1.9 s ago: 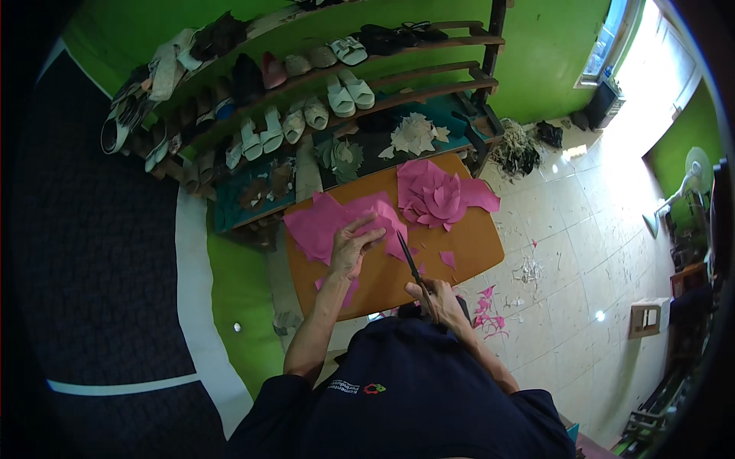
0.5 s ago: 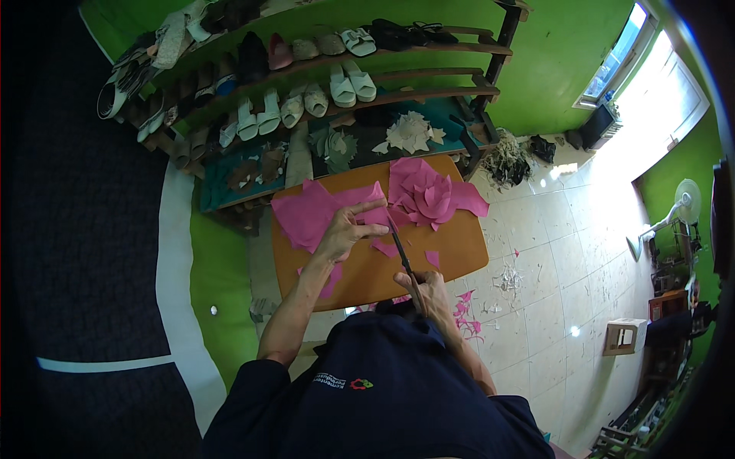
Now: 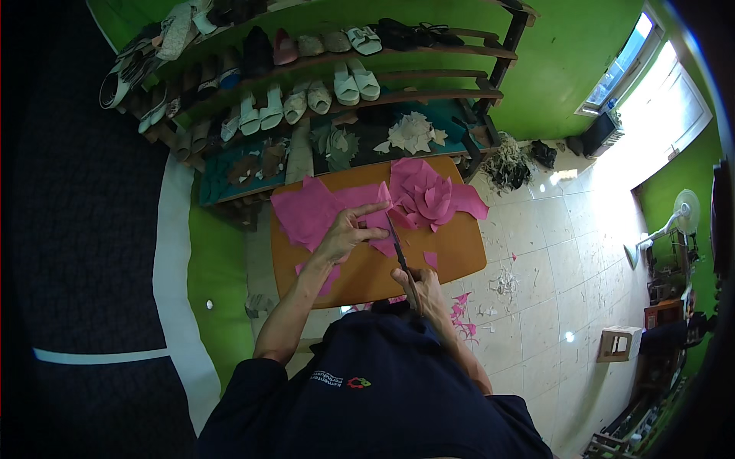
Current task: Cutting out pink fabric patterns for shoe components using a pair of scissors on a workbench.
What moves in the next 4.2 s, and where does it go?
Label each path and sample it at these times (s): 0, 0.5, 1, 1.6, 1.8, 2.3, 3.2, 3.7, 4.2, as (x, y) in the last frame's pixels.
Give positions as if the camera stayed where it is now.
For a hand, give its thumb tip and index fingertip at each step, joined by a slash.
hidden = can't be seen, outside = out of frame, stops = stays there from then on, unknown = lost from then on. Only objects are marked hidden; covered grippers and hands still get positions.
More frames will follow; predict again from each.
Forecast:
left hand: (385, 236)/(390, 205) (383, 232)/(386, 204) (382, 236)/(390, 209) (384, 236)/(390, 209) (384, 232)/(389, 206) (382, 239)/(394, 216) (383, 244)/(395, 219) (383, 239)/(393, 214) (385, 236)/(388, 209)

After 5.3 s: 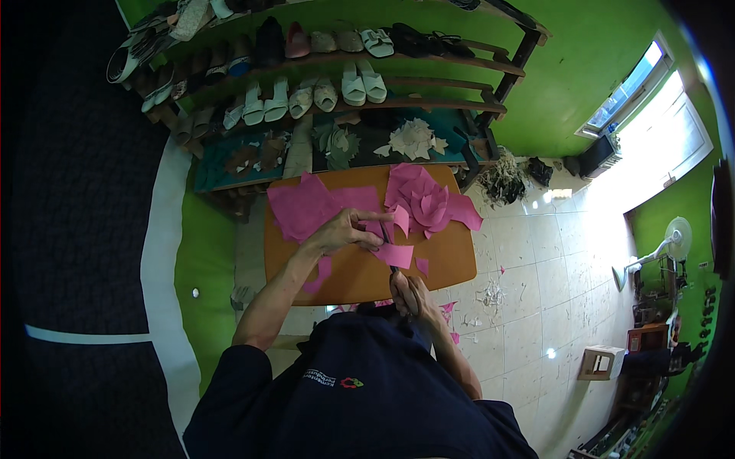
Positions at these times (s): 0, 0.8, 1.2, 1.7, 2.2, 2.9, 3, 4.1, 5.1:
left hand: (379, 242)/(391, 220) (379, 239)/(386, 213) (380, 239)/(384, 215) (376, 244)/(386, 217) (378, 240)/(382, 211) (373, 237)/(379, 212) (375, 239)/(382, 214) (383, 237)/(381, 212) (376, 239)/(372, 212)

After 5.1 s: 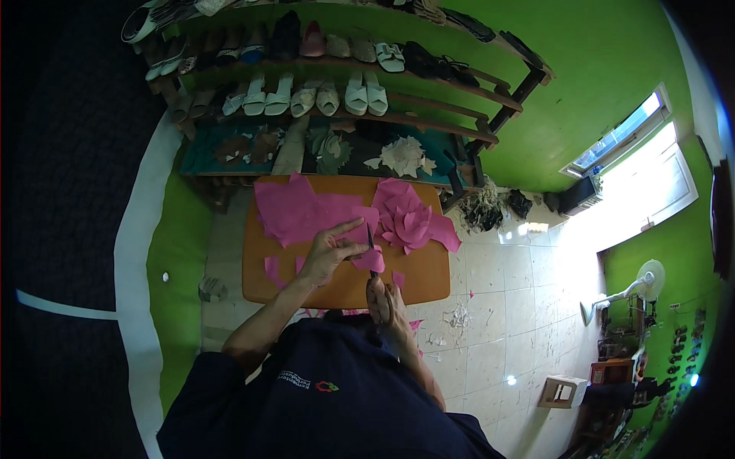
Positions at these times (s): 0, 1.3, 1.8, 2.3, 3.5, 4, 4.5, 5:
black-handled scissors: (374, 273) (374, 275) (374, 274) (379, 266) (367, 307) (369, 304) (379, 286) (376, 291)
curved pink fabric pattern piece: (361, 232) (359, 236) (360, 239) (368, 249) (310, 251) (309, 243) (322, 262) (274, 272)
left hand: (364, 248)/(362, 220) (364, 251)/(363, 225) (366, 252)/(363, 227) (375, 263)/(372, 237) (304, 247)/(291, 220) (305, 243)/(299, 219) (320, 263)/(322, 235) (274, 276)/(268, 263)
right hand: (373, 279)/(376, 302) (371, 281)/(375, 303) (367, 282)/(374, 308) (371, 281)/(375, 308) (360, 315)/(374, 329) (364, 311)/(372, 318) (370, 295)/(377, 312) (368, 303)/(376, 316)

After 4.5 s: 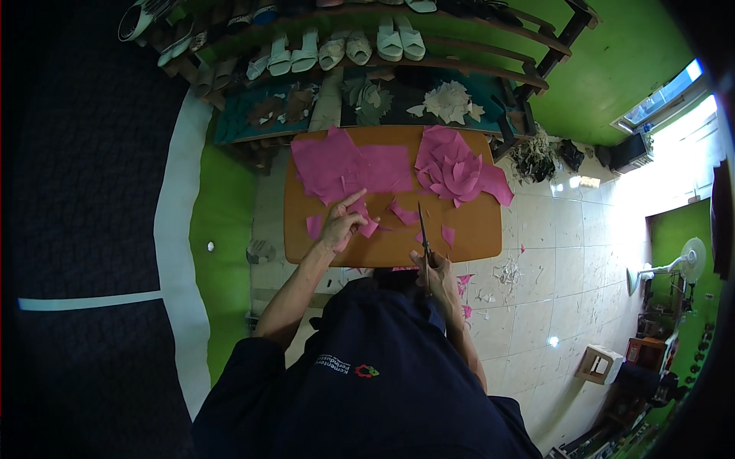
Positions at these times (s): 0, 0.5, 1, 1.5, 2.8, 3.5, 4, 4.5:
black-handled scissors: (426, 244) (424, 249) (418, 246) (423, 246) (498, 289) (503, 290) (500, 285) (478, 265)
curved pink fabric pattern piece: (364, 220) (317, 231) (324, 210) (332, 236) stops
small diamond-shaped pink fabric scrap: (448, 235) (448, 235) (448, 235) (448, 235) (448, 235) (455, 252) hidden hidden
elongated pink fabric scrap: (404, 213) (404, 213) (404, 213) (404, 213) (441, 248) hidden hidden hidden
left hand: (364, 220)/(366, 191) (319, 235)/(312, 222) (322, 213)/(311, 202) (333, 235)/(316, 224) (443, 268)/(442, 258) (452, 267)/(452, 244) (440, 266)/(437, 248) (354, 196)/(352, 195)
right hand: (417, 255)/(424, 273) (415, 262)/(423, 277) (411, 261)/(421, 274) (415, 262)/(424, 276) (488, 297)/(493, 313) (495, 299)/(494, 311) (492, 293)/(492, 307) (472, 278)/(473, 289)

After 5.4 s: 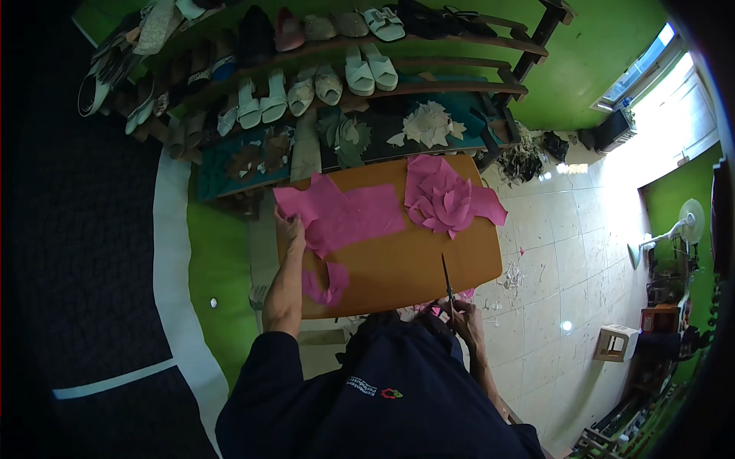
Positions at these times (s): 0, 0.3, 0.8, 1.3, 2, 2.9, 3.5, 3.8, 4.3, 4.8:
black-handled scissors: (449, 290) (431, 283) (442, 269) (458, 261) (459, 259) (464, 246) (457, 267) (458, 273) stops
large pink fabric sheet: (331, 215) (348, 208) (391, 188) (414, 216) (415, 221) (419, 217) (438, 210) (439, 209) stops
left hand: (296, 213)/(284, 206) (338, 214)/(333, 199) (419, 207)/(405, 184) (451, 227)/(433, 201) (454, 231)/(433, 205) (456, 232)/(439, 206) (439, 240)/(447, 208) (440, 247)/(449, 210) (447, 253)/(454, 213) (448, 253)/(456, 212)
right hand: (446, 303)/(449, 313) (427, 296)/(433, 306) (433, 291)/(436, 294) (451, 275)/(450, 284) (451, 274)/(452, 281) (454, 263)/(458, 277) (459, 292)/(457, 296) (454, 297)/(459, 299) stops

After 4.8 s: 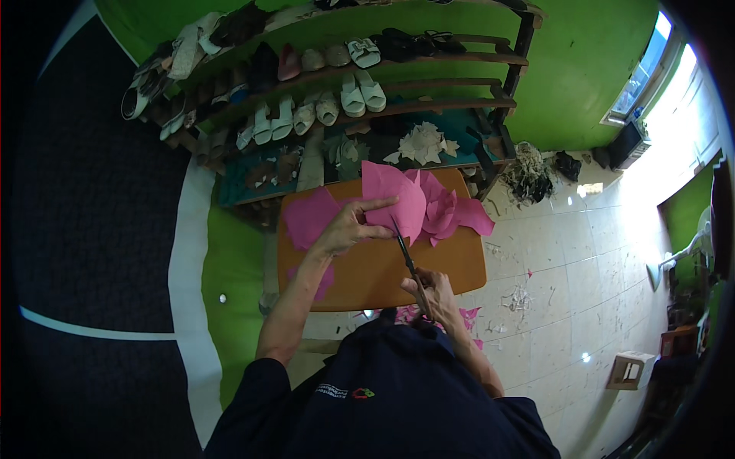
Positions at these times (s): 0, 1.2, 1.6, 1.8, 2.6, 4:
large pink fabric sheet: (392, 201) (388, 211) (389, 226) (393, 227) (391, 221) (383, 234)
left hand: (390, 237)/(399, 202) (387, 241)/(397, 207) (384, 245)/(397, 215) (387, 248)/(400, 215) (386, 243)/(395, 212) (371, 241)/(382, 216)

